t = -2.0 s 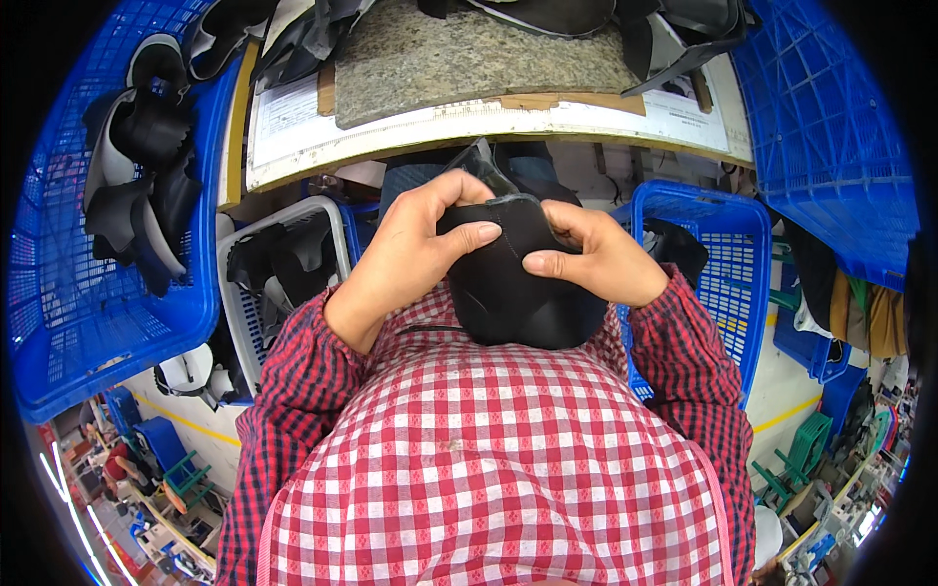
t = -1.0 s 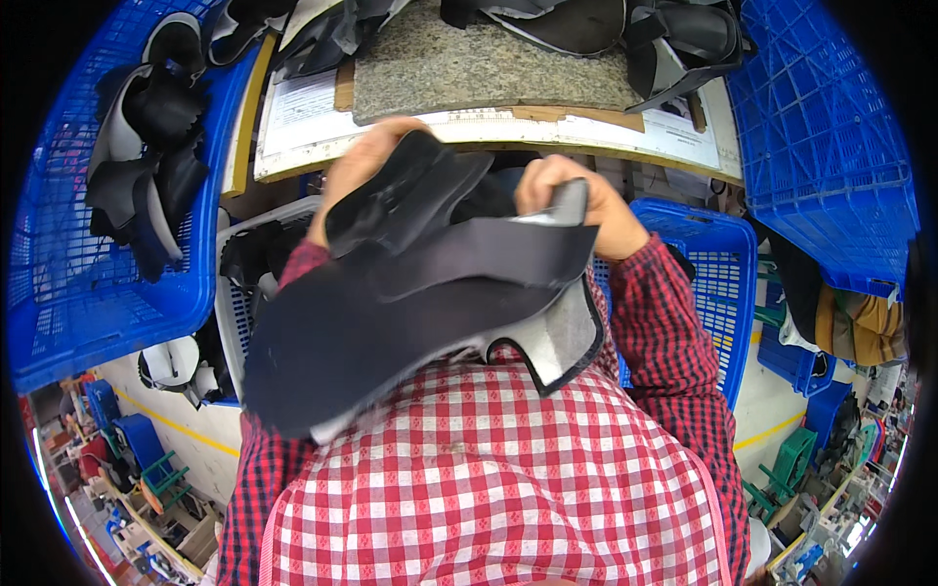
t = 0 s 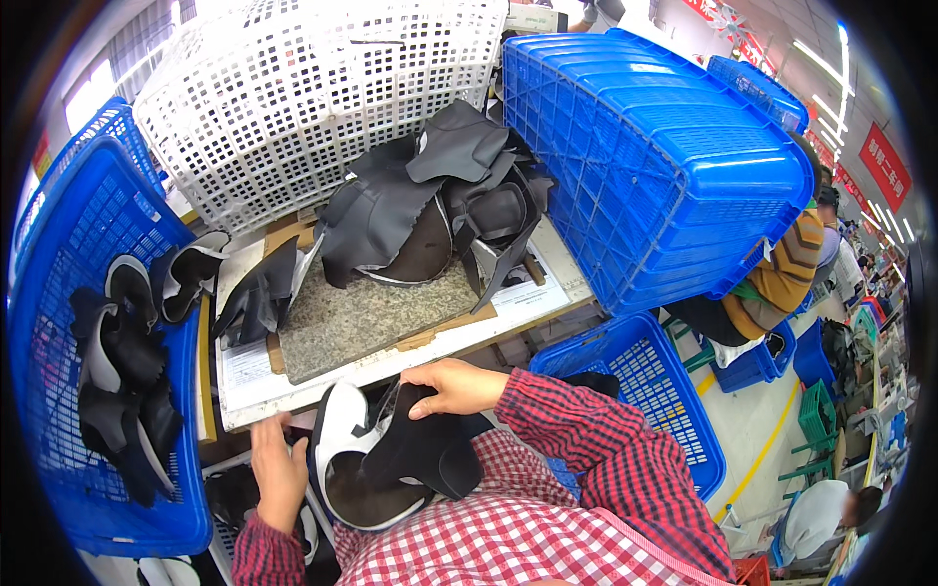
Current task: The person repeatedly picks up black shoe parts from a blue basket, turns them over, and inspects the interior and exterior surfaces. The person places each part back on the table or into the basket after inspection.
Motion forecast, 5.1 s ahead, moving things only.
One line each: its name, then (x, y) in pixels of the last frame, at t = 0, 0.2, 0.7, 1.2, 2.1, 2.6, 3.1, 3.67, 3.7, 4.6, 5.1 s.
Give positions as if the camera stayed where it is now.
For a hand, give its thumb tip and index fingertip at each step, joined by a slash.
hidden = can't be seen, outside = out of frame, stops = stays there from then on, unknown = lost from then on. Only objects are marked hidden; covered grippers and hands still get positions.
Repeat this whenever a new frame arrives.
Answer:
black leather shoe upper with white lining: (399, 451) (399, 462) (375, 425) (399, 447) (424, 464) (428, 467) (430, 457) (434, 460) (434, 460) (431, 448) (424, 454)
left hand: (299, 441)/(291, 430) (381, 451)/(371, 410) (363, 458)/(365, 448) (393, 474)/(386, 453) (435, 457)/(430, 427) (437, 458)/(432, 425) (427, 443)/(424, 437) (426, 441)/(422, 427) (428, 442)/(423, 427) (433, 467)/(433, 464) (412, 494)/(408, 484)
right hand: (415, 417)/(403, 391) (413, 430)/(401, 399) (451, 443)/(443, 438) (474, 460)/(470, 444) (449, 444)/(449, 438) (450, 446)/(449, 440) (439, 432)/(441, 426) (448, 437)/(450, 431) (447, 437)/(450, 431) (489, 457)/(478, 440) (495, 479)/(483, 472)

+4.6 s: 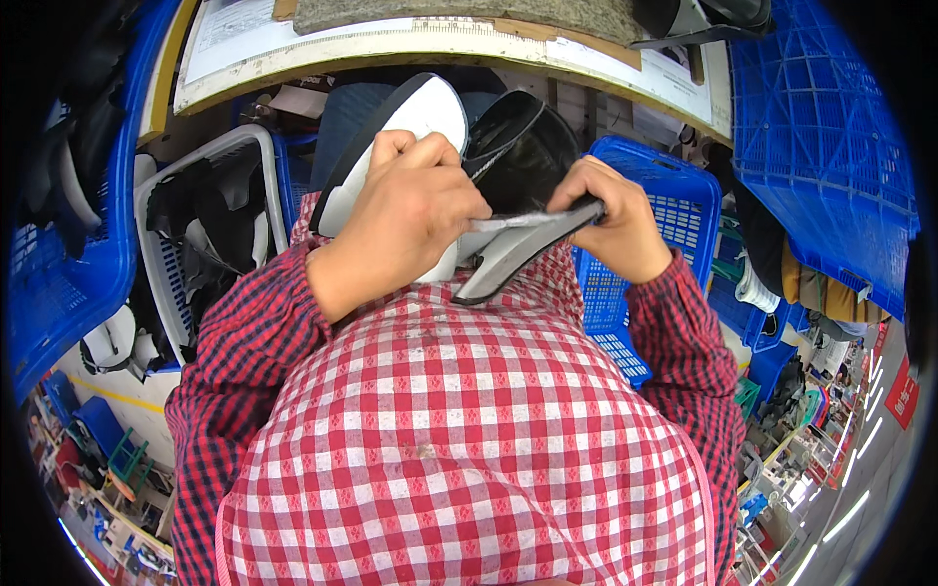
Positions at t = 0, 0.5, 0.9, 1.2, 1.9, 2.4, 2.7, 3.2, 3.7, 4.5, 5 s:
black leather shoe upper with white lining: (484, 183) (494, 198) (482, 181) (483, 168) (479, 176) (483, 185) (473, 172) (464, 130) (415, 177) (416, 165) (427, 167)
left hand: (477, 216)/(479, 211) (442, 262)/(448, 245) (455, 236)/(460, 229) (470, 240)/(489, 225) (468, 233)/(475, 231) (476, 251)/(484, 247) (452, 237)/(476, 215) (472, 108)/(485, 96) (402, 257)/(429, 230) (447, 255)/(470, 221) (408, 154)/(417, 144)
right hand: (551, 235)/(555, 206) (574, 289)/(579, 278) (549, 245)/(574, 246) (530, 260)/(533, 230) (525, 241)/(522, 230) (510, 253)/(517, 241) (493, 251)/(500, 227) (472, 164)/(471, 160) (464, 175)/(452, 162) (484, 170)/(466, 150) (465, 173)/(451, 148)

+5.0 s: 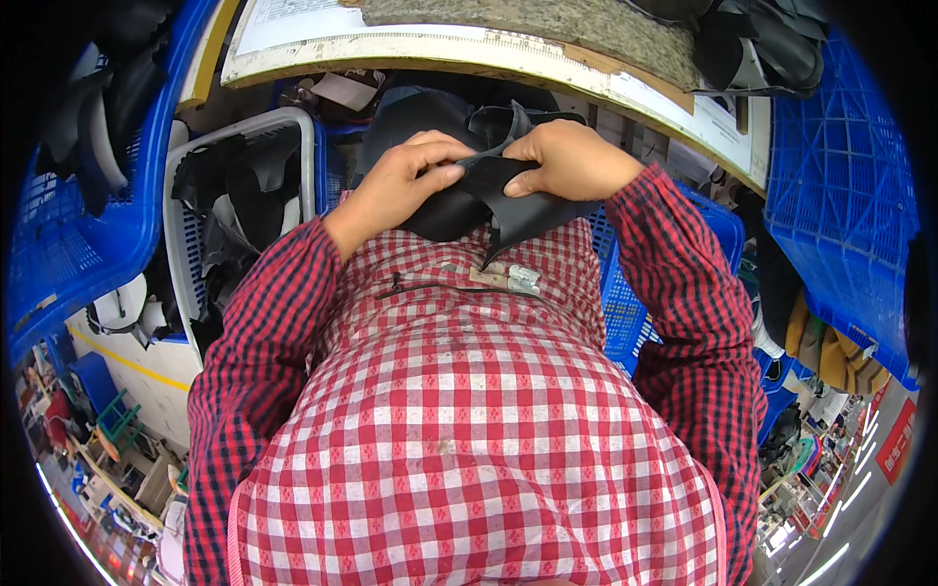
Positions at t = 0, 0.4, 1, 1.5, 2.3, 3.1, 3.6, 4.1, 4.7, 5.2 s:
black leather shoe upper with white lining: (476, 183) (469, 202) (478, 206) (478, 209) (461, 202) (478, 231) (482, 229) (477, 230) (481, 243) (485, 227)
left hand: (460, 168)/(469, 159) (505, 159)/(496, 167) (479, 164)/(483, 167) (478, 170)/(489, 173) (406, 205)/(413, 187) (473, 213)/(481, 202) (507, 175)/(525, 167) (495, 173)/(519, 166) (504, 199)/(470, 194) (470, 229)/(472, 215)
right hand: (513, 194)/(500, 167) (512, 209)/(517, 204) (519, 194)/(540, 173) (519, 190)/(542, 175) (540, 224)/(555, 182) (543, 206)/(555, 181) (546, 203)/(587, 168) (541, 201)/(570, 170) (544, 194)/(561, 189) (551, 210)/(569, 199)

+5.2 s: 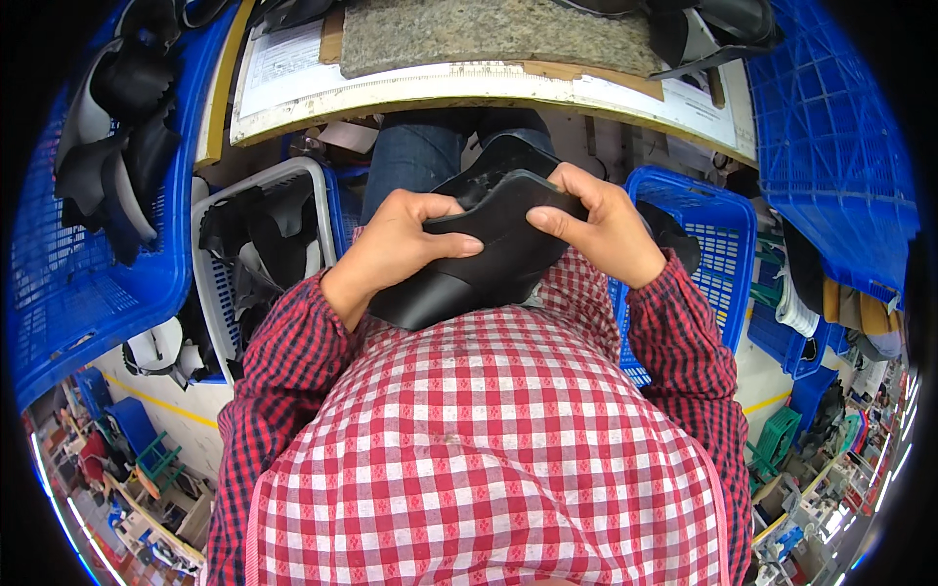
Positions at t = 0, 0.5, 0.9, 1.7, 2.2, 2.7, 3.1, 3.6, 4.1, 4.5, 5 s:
black leather shoe upper with white lining: (481, 246) (194, 32) (237, 55) stops
black leather shoe upper with white lining: (296, 12) (296, 12) outside (329, 11) outside outside outside outside (483, 30) (490, 78) (492, 104)
left hand: (467, 250)/(467, 237) (97, 111)/(95, 98) outside (295, 75)/(280, 36) (302, 94)/(291, 45) (401, 19)/outside (336, 88)/(416, 33) (342, 88)/(371, 61) (378, 116)/(402, 95) (430, 188)/(437, 132) (412, 192)/(417, 156)
right hand: (533, 221)/(551, 208) (555, 168)/(572, 112) (482, 242)/(477, 229) (423, 206)/(400, 145) (622, 8)/(645, 48) (493, 213)/(509, 226) (467, 68)/outside (502, 41)/(494, 6) (540, 85)/(527, 58) (542, 150)/(527, 125) (549, 203)/(532, 177)

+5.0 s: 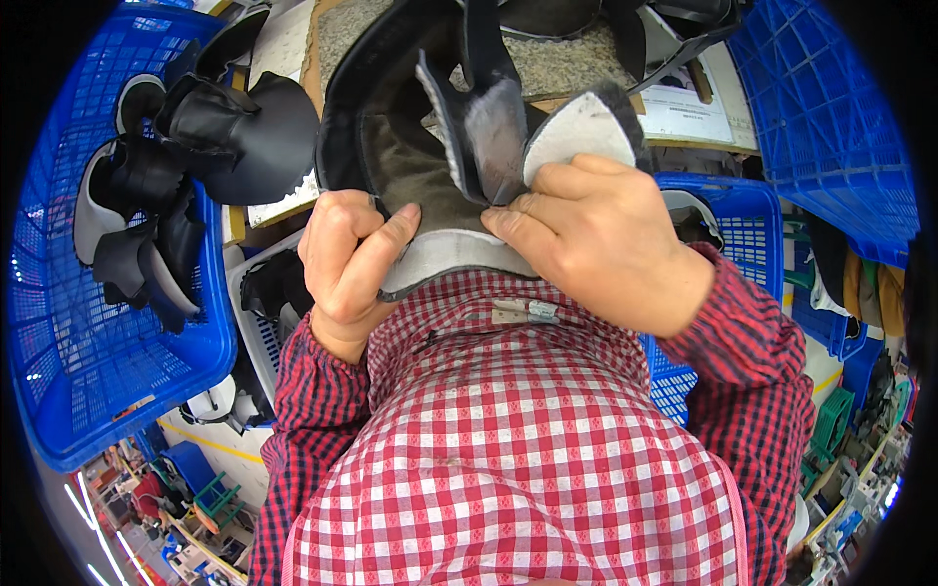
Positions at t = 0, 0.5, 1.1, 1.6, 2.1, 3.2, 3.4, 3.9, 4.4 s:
black leather shoe upper with white lining: (462, 154) (450, 34) (453, 59) (453, 64) (442, 86) (514, 230) (519, 239) stops
left hand: (411, 243)/(404, 214) (563, 272)/(611, 206) (412, 84)/(429, 85) (399, 113)/(428, 92) (404, 138)/(426, 151) (494, 285)/(503, 270) (499, 284)/(512, 266) (496, 291)/(511, 268) (496, 278)/(507, 265)
right hand: (528, 235)/(506, 215) outside (519, 52)/(513, 57) (520, 73)/(512, 67) (504, 99)/(499, 102) (527, 289)/(532, 278) (526, 278)/(536, 269) (522, 272)/(536, 278) (522, 269)/(535, 275)

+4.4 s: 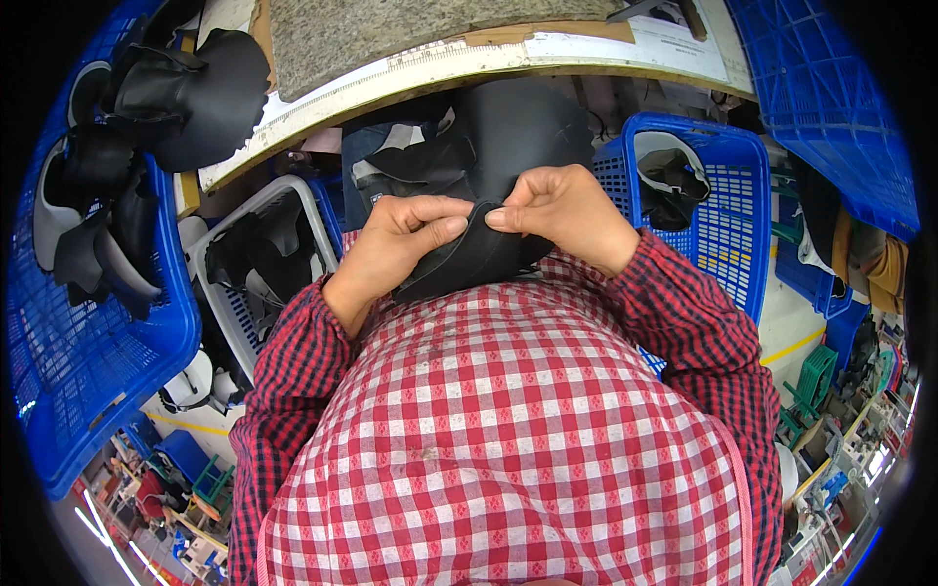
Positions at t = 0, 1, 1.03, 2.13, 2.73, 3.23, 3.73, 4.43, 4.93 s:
black leather shoe upper with white lining: (487, 183) (463, 226) (464, 224) (459, 218) (449, 225) (452, 224) (459, 223) (465, 227) (427, 223)
left hand: (465, 228)/(477, 212) (406, 219)/(421, 207) (410, 216)/(425, 204) (416, 215)/(403, 185) (415, 207)/(397, 190) (411, 202)/(403, 194) (409, 183)/(412, 166) (397, 180)/(400, 168) (306, 163)/(316, 174)
right hand: (494, 216)/(509, 222) (495, 238)/(511, 232) (496, 239)/(504, 228) (456, 175)/(429, 167) (447, 184)/(433, 172) (429, 208)/(423, 196) (439, 212)/(451, 198) (467, 220)/(462, 205) (466, 198)/(476, 162)

